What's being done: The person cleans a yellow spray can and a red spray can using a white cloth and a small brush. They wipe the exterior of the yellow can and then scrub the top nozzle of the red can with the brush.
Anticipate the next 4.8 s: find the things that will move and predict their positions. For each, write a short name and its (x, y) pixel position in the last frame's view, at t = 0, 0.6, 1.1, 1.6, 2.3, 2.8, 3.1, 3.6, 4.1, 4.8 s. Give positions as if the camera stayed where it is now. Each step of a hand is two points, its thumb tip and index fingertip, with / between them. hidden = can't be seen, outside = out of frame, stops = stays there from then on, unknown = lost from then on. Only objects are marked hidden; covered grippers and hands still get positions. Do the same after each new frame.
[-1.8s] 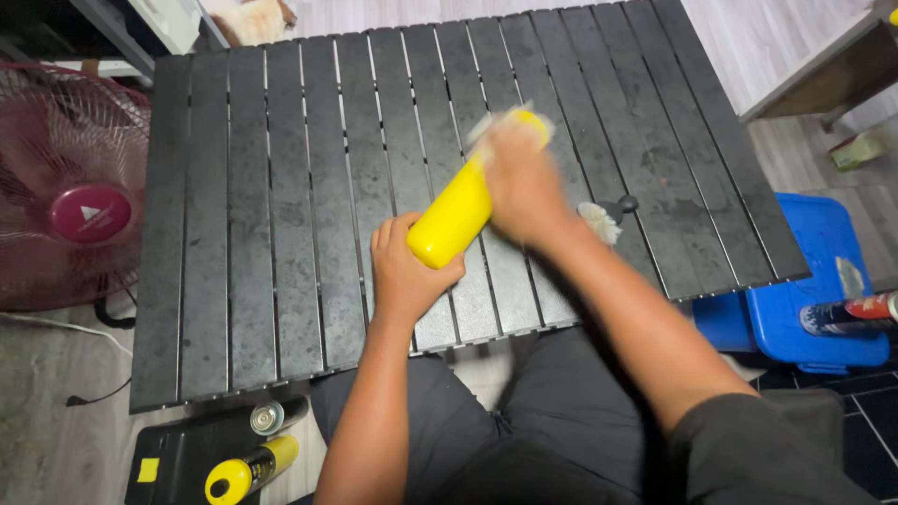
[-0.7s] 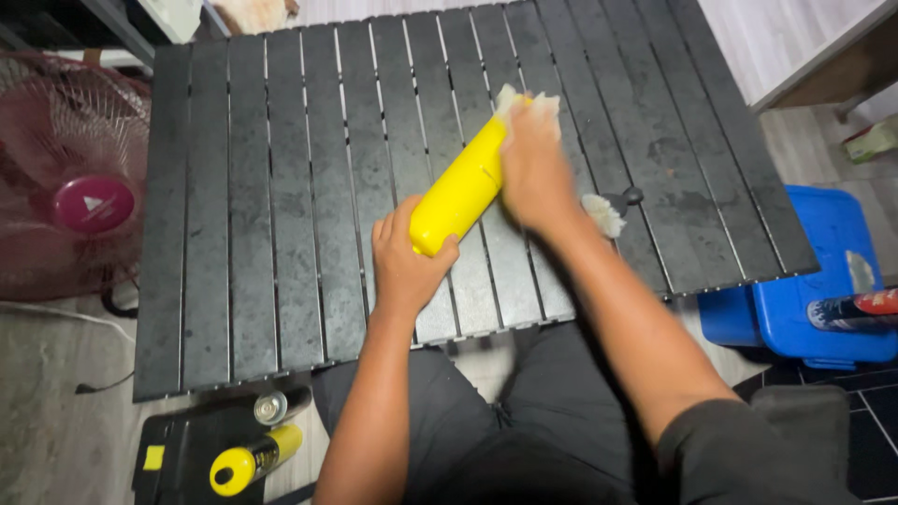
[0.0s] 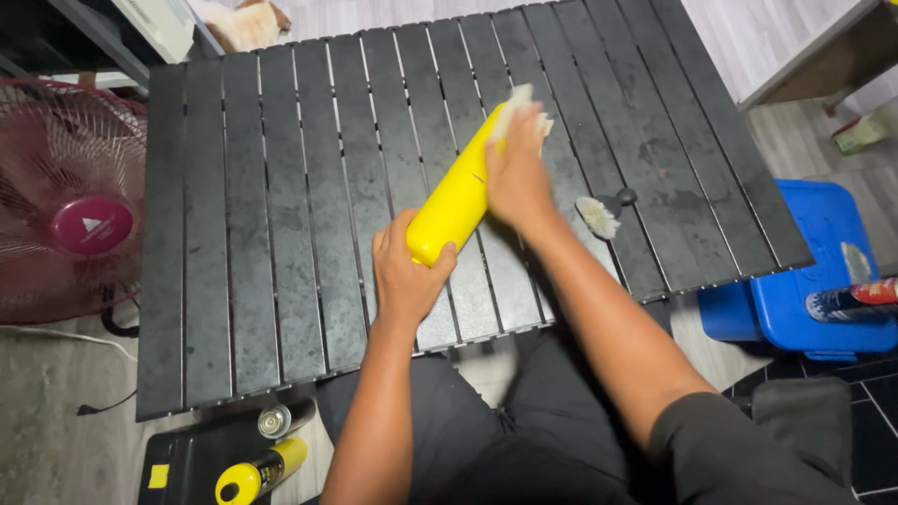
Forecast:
plain yellow spray can: (470, 184) (464, 169) (468, 173) (461, 183) (462, 182) (467, 189) (466, 185) (463, 170) (489, 186) (442, 216)
white cloth: (521, 112) (474, 196) (443, 182) (487, 133) (505, 106) (490, 107) (494, 162) (483, 209) (593, 163) (428, 158)
left hand: (448, 249)/(416, 213) (432, 234)/(410, 212) (426, 239)/(415, 205) (409, 230)/(415, 209) (452, 167)/(439, 146) (457, 165)/(442, 145) (459, 171)/(439, 148) (485, 181)/(447, 138) (491, 246)/(455, 148) (494, 236)/(438, 160)
right hand: (482, 155)/(512, 120) (443, 247)/(473, 196) (438, 243)/(458, 194) (476, 174)/(487, 129) (489, 142)/(504, 107) (480, 144)/(485, 109) (490, 186)/(489, 168) (473, 252)/(484, 214) (609, 189)/(609, 164) (460, 240)/(441, 190)

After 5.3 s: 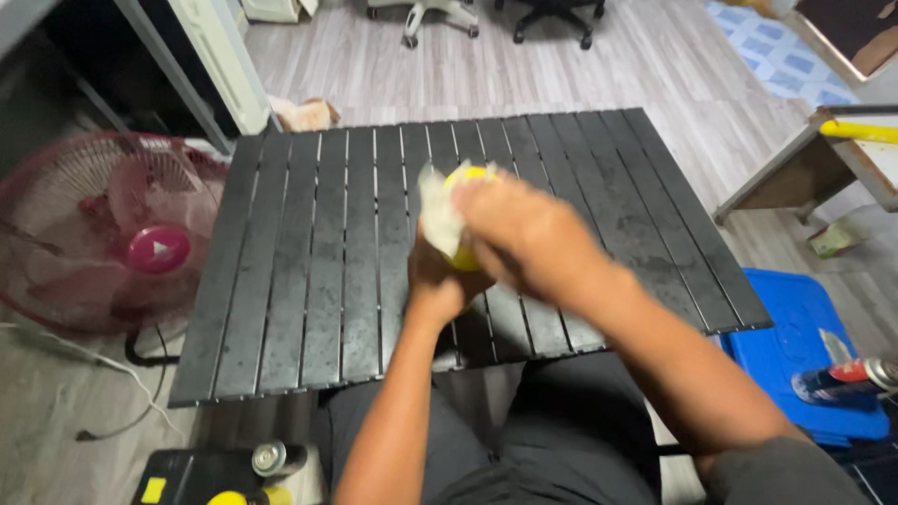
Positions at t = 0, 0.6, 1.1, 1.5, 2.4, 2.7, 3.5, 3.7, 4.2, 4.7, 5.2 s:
plain yellow spray can: (467, 224) (475, 236) (488, 236) (492, 233) (466, 220) (461, 219) (507, 246) (505, 242) (498, 229) (458, 236) hidden
white cloth: (442, 210) (486, 226) (482, 205) (491, 210) (495, 218) (482, 211) (478, 212) (460, 226) (498, 183) (462, 197) (480, 189)
left hand: (500, 271)/(462, 203) (525, 258)/(461, 146) (527, 248)/(456, 154) (534, 257)/(452, 161) (512, 238)/(421, 154) (507, 238)/(422, 149) (541, 248)/(446, 161) (526, 229)/(423, 152) (532, 245)/(435, 158) (513, 232)/(433, 159) (508, 218)/(432, 158)
right hand: (475, 236)/(461, 203) (484, 217)/(488, 190) (476, 207)/(470, 166) (485, 199)/(474, 158) (493, 206)/(474, 163) (489, 197)/(476, 168) (464, 178)/(476, 121) (472, 205)/(469, 148) (505, 156)/(512, 119) (471, 265)/(464, 217) (473, 275)/(466, 221)

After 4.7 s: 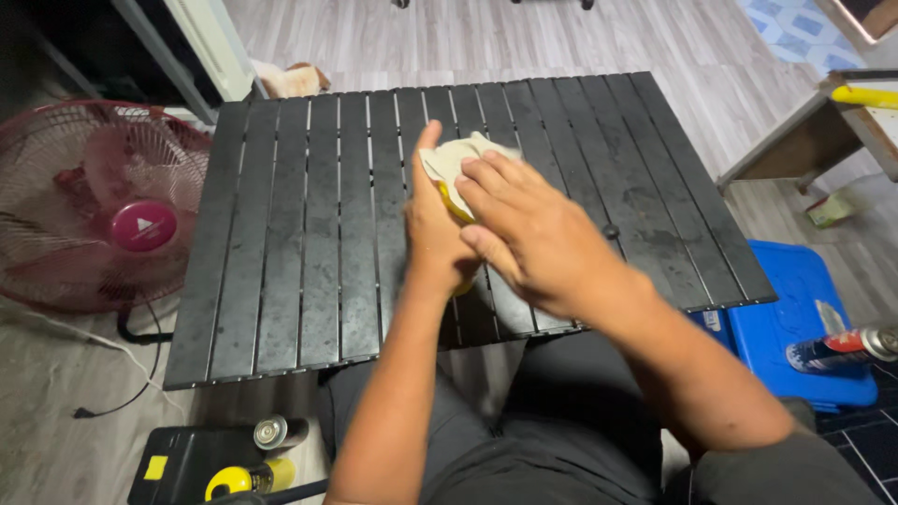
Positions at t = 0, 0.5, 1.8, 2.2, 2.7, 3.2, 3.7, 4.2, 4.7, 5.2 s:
plain yellow spray can: (455, 205) hidden (465, 165) (463, 193) (428, 209) (393, 235) (432, 232) (481, 222) (482, 223) (471, 222)
white cloth: (460, 161) (480, 153) (485, 174) (493, 175) (468, 226) (459, 253) (530, 205) (546, 179) (481, 169) (493, 198)
left hand: (513, 201)/(427, 121) (508, 185)/(426, 119) (478, 185)/(411, 125) (508, 189)/(425, 120) (457, 192)/(397, 148) (383, 228)/(324, 204) (337, 230)/(304, 217) (534, 241)/(480, 170) (511, 249)/(467, 195) (512, 249)/(455, 196)
right hand: (470, 235)/(462, 184) (472, 246)/(465, 188) (465, 256)/(459, 204) (507, 206)/(506, 179) (472, 236)/(473, 226) (466, 280)/(464, 249) (510, 233)/(520, 200) (493, 237)/(544, 171) (512, 210)/(508, 149) (437, 294)/(545, 174)

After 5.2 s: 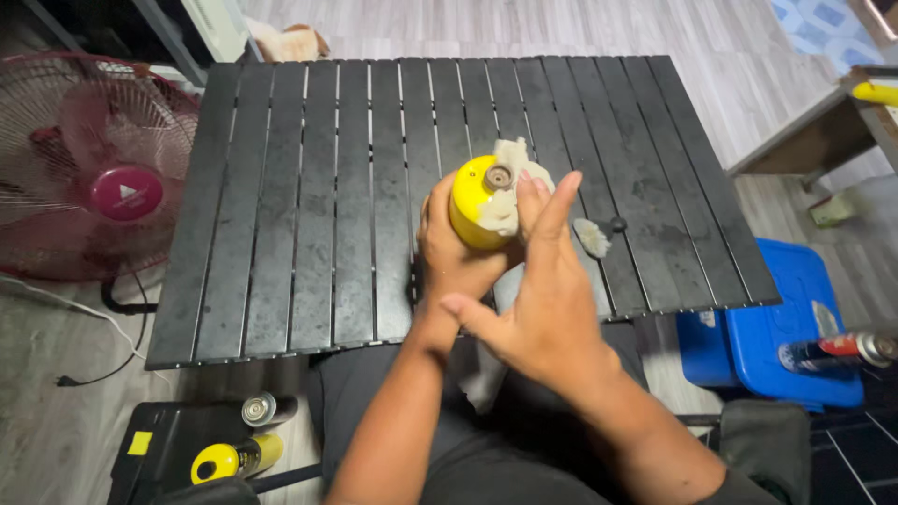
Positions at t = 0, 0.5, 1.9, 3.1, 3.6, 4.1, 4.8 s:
plain yellow spray can: (480, 208) (479, 204) (488, 209) (484, 207) (483, 206) (503, 170) (500, 166)
white cloth: (511, 187) (473, 152) (511, 142) (506, 144) (523, 200) (482, 176) (491, 171)
left hand: (522, 238)/(463, 179) (504, 211)/(472, 179) (506, 250)/(455, 182) (519, 214)/(461, 175) (519, 213)/(455, 172) (525, 212)/(476, 169) (503, 215)/(477, 172)
right hand: (444, 285)/(572, 163) (428, 229)/(559, 108) (482, 229)/(562, 105) (457, 238)/(516, 155) (465, 287)/(503, 220) (434, 259)/(461, 188) (421, 232)/(448, 163)

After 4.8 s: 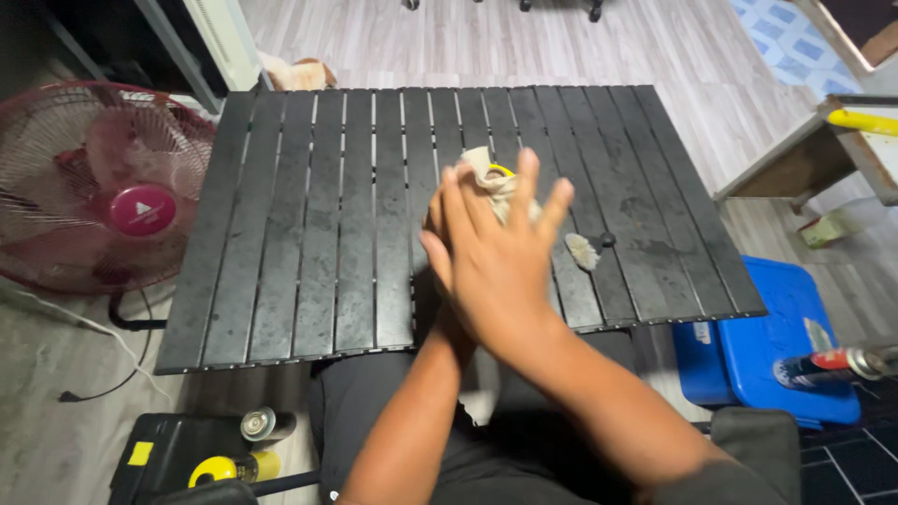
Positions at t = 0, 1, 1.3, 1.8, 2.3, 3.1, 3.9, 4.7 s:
plain yellow spray can: (498, 175) (474, 205) (479, 201) (454, 212) (461, 215) (471, 219) (487, 211) (447, 211)
white cloth: (490, 180) (528, 153) (552, 165) (468, 124) (492, 133) (471, 135) (497, 142) (461, 208)
left hand: (501, 221)/(478, 181) (488, 212)/(444, 177) (507, 215)/(445, 171) (491, 206)/(444, 174) (490, 197)/(482, 191) (515, 223)/(469, 179) (510, 215)/(472, 172) (443, 199)/(415, 159)
right hand: (425, 235)/(451, 172) (474, 208)/(507, 153) (525, 208)/(538, 157) (452, 189)/(449, 130) (436, 170)/(460, 158) (465, 167)/(486, 109) (463, 204)/(489, 159) (435, 318)/(471, 202)

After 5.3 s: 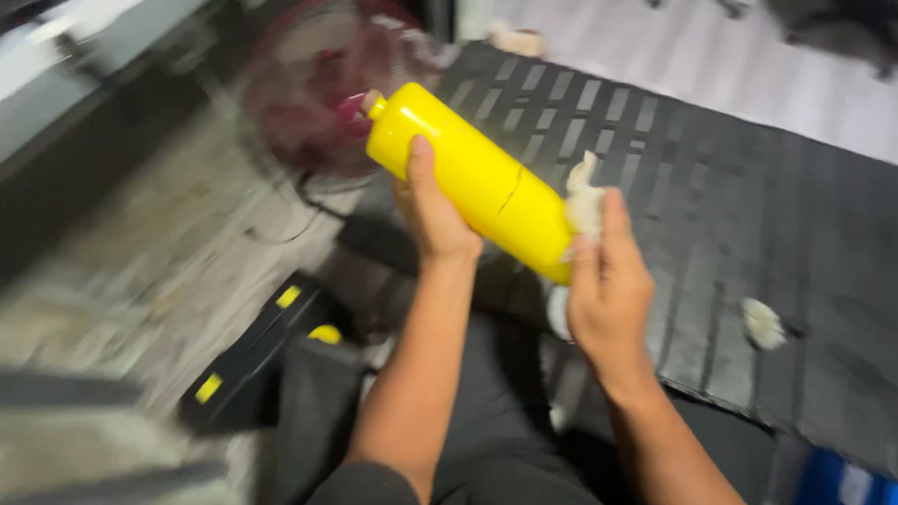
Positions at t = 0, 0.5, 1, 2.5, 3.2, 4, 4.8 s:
plain yellow spray can: (484, 185) (465, 189) (487, 203) (256, 280) (268, 389) (316, 402) hidden
white cloth: (584, 199) (595, 208) (642, 243) (377, 262) (350, 294) (346, 316) (608, 240)
left hand: (419, 146)/(394, 111) (404, 167)/(359, 139) (400, 190)/(425, 159) (293, 282)/(265, 264) (284, 390)/(249, 358) (317, 416)/(307, 385) (422, 254)/(413, 215)
right hand: (586, 245)/(608, 198) (623, 221)/(585, 210) (650, 276)/(642, 246) (398, 246)/(383, 234) (364, 273)/(350, 268) (360, 284)/(349, 286) (625, 246)/(636, 225)

